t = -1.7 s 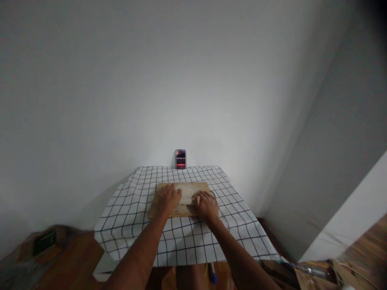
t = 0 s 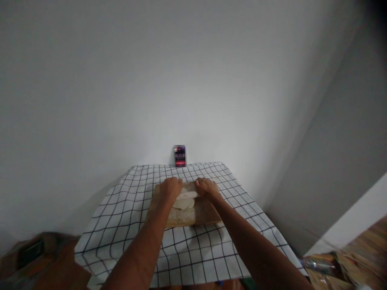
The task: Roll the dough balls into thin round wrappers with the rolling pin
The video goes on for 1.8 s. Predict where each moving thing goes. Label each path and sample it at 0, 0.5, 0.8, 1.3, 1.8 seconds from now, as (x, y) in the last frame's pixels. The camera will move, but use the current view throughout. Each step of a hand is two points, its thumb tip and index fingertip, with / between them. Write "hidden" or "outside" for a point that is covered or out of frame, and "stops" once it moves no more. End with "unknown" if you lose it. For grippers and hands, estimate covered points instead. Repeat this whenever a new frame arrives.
right hand: (197, 181)/(197, 185) (198, 184)/(196, 186) (200, 188)/(198, 189) (198, 181)/(198, 185) (193, 177)/(195, 182)

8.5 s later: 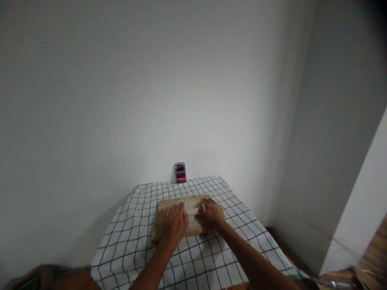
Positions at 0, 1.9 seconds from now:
left hand: (183, 212)/(186, 204) (178, 200)/(179, 202)
right hand: (201, 207)/(200, 209) (196, 197)/(196, 201)

